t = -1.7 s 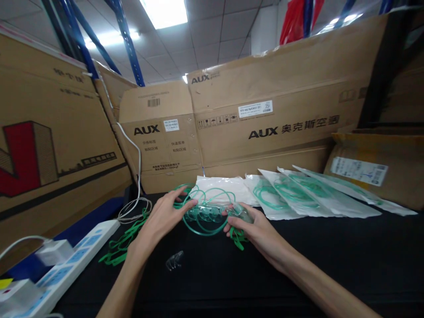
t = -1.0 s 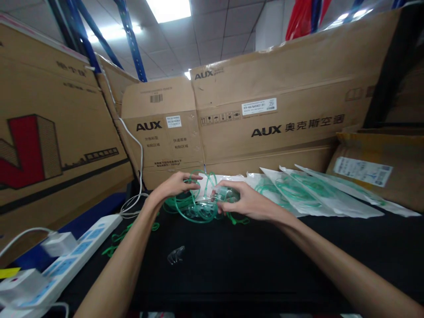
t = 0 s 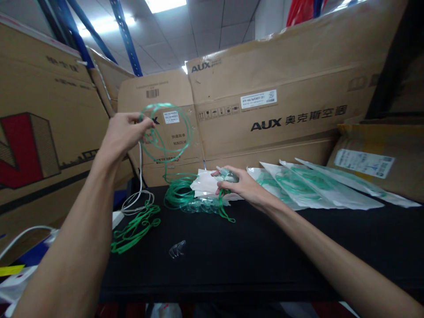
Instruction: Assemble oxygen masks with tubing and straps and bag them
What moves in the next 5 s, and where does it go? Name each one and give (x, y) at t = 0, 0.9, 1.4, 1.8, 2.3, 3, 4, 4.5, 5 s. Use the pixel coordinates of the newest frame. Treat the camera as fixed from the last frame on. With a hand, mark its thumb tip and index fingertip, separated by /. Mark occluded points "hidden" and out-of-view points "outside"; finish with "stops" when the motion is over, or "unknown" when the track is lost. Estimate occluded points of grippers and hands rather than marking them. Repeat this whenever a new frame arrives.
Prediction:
clear green oxygen mask with green strap: (227, 177) (237, 190) (308, 230) (302, 226) (299, 228) (219, 252) (264, 259) (274, 253) (278, 253)
coil of green oxygen tubing: (166, 133) (156, 52) (250, 202) (242, 243) (239, 245) (242, 237) (233, 248) (235, 261) (240, 250)
left hand: (153, 127)/(154, 130) (124, 52)/(131, 60) (221, 187)/(220, 192) (220, 250)/(204, 216) (211, 246)/(214, 228) (211, 268)/(214, 262) (198, 270)/(214, 262) (198, 247)/(211, 248) (220, 237)/(222, 219)
right hand: (217, 185)/(212, 176) (228, 200)/(221, 189) (295, 234)/(284, 228) (289, 237)/(280, 225) (283, 240)/(277, 230) (223, 264)/(208, 252) (268, 262)/(242, 254) (273, 247)/(255, 256) (270, 254)/(256, 245)

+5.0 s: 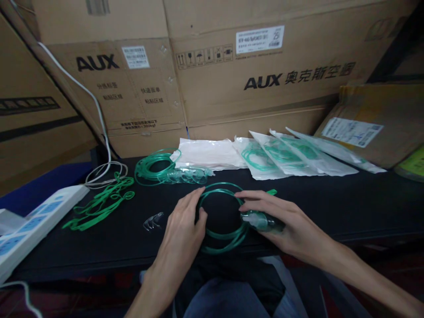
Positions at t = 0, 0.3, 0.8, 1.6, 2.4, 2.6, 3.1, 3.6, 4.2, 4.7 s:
clear green oxygen mask with green strap: (262, 221) (250, 249) (260, 244) (218, 192) (220, 195) (221, 196) (222, 197) (222, 198) (222, 196) (222, 194)
coil of green oxygen tubing: (222, 218) (224, 219) (218, 219) (220, 229) (218, 220) (217, 219) (218, 218) (218, 219) (217, 223) (211, 230)
left hand: (201, 208)/(204, 189) (198, 212)/(211, 192) (196, 213)/(183, 192) (198, 203)/(205, 192) (201, 196)/(202, 191) (201, 197)/(206, 193) (203, 198)/(204, 197) (202, 199)/(205, 200) (203, 197)/(205, 205) (199, 191)/(198, 207)
right hand: (253, 222)/(239, 214) (253, 251)/(230, 236) (253, 243)/(237, 232) (202, 199)/(208, 191) (211, 188)/(211, 196) (211, 191)/(212, 199) (211, 194)/(214, 200) (211, 192)/(213, 202) (210, 195)/(211, 201) (210, 196)/(212, 199)

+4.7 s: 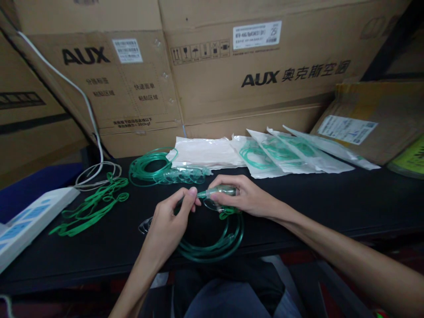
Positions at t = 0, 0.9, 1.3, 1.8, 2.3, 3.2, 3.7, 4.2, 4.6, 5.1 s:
clear green oxygen mask with green strap: (221, 194) (223, 195) (223, 192) (227, 191) (229, 163) (238, 160) (272, 157) (282, 159) stops
coil of green oxygen tubing: (210, 231) (212, 238) (211, 236) (205, 236) (216, 200) (240, 184) (271, 183) (282, 190) stops
left hand: (197, 191)/(196, 208) (200, 196)/(199, 213) (199, 208)/(195, 190) (186, 209)/(188, 204) (196, 176)/(197, 172) (227, 190)/(226, 177) (218, 161)/(217, 149) (178, 150)/(175, 145) (163, 157)/(159, 153) (217, 152)/(211, 146)
right hand: (209, 197)/(211, 199) (210, 198)/(211, 201) (212, 204)/(207, 195) (215, 208)/(210, 189) (239, 160)/(231, 154) (223, 179)/(220, 171) (257, 170)/(254, 169) (267, 176)/(258, 172) (265, 177)/(259, 176) (266, 180)/(256, 176)

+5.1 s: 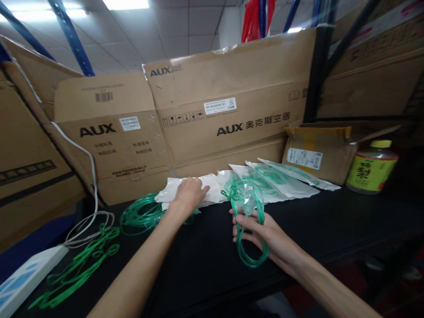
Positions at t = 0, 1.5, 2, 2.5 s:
clear green oxygen mask with green strap: (246, 196) (250, 212) (263, 236) (277, 262)
coil of green oxygen tubing: (250, 227) (256, 237) (268, 257) (281, 277)
white and clear packaging bag: (191, 190) (187, 189) (206, 219) (207, 226)
left hand: (203, 192)/(198, 186) (196, 176)/(199, 172) (210, 232)/(219, 228) (214, 230)/(220, 224)
right hand: (237, 217)/(232, 213) (241, 233)/(231, 227) unknown

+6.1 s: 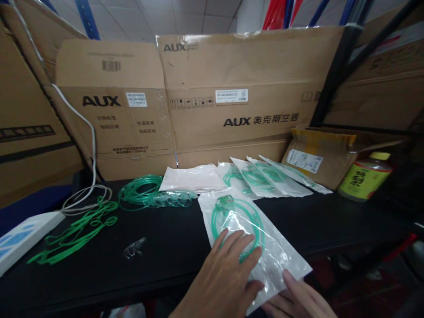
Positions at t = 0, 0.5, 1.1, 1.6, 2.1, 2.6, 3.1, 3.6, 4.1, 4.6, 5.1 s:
coil of green oxygen tubing: (238, 230) (258, 226) hidden hidden hidden hidden hidden hidden hidden hidden hidden
white and clear packaging bag: (252, 243) (272, 237) (295, 169) stops
clear green oxygen mask without strap: hidden hidden hidden hidden hidden hidden (189, 197) (190, 200) (198, 237) stops
small metal nose clip: hidden hidden hidden hidden hidden hidden hidden hidden (134, 248) (135, 248) (157, 239)
left hand: (263, 288)/(265, 252) (229, 248)/(246, 244) (236, 247)/(245, 241) (237, 249)/(246, 242) (234, 249)/(240, 248) (181, 203)/(188, 197) (172, 194)/(176, 193) (172, 195)/(177, 193) (141, 255)/(146, 233) (146, 251)/(152, 239) (146, 250)/(147, 250)

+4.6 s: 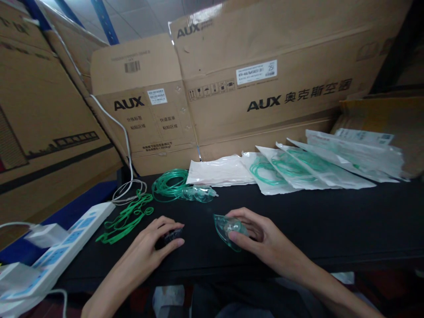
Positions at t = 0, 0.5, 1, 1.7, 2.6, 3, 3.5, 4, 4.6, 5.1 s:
clear green oxygen mask without strap: (231, 231) (229, 231) (231, 228) (234, 228) (234, 230) (233, 229) (231, 228) (231, 229) (230, 215) (234, 206)
small metal nose clip: (172, 235) (191, 229) (214, 222) (222, 221) (222, 225) (223, 224) (222, 223) (221, 225) (221, 209) (226, 201)
left hand: (182, 239)/(185, 228) (182, 238)/(182, 237) (207, 227)/(212, 230) (224, 226)/(225, 217) (224, 232)/(226, 224) (224, 230)/(227, 229) (223, 226)/(227, 226) (219, 229)/(222, 221) (221, 210)/(222, 208) (226, 204)/(224, 201)
right hand: (228, 235)/(224, 224) (229, 235)/(224, 223) (231, 235)/(223, 220) (233, 231)/(229, 231) (232, 231)/(227, 232) (232, 229)/(227, 231) (232, 228)/(228, 221) (231, 230)/(227, 223) (234, 235)/(230, 208) (241, 212)/(233, 200)

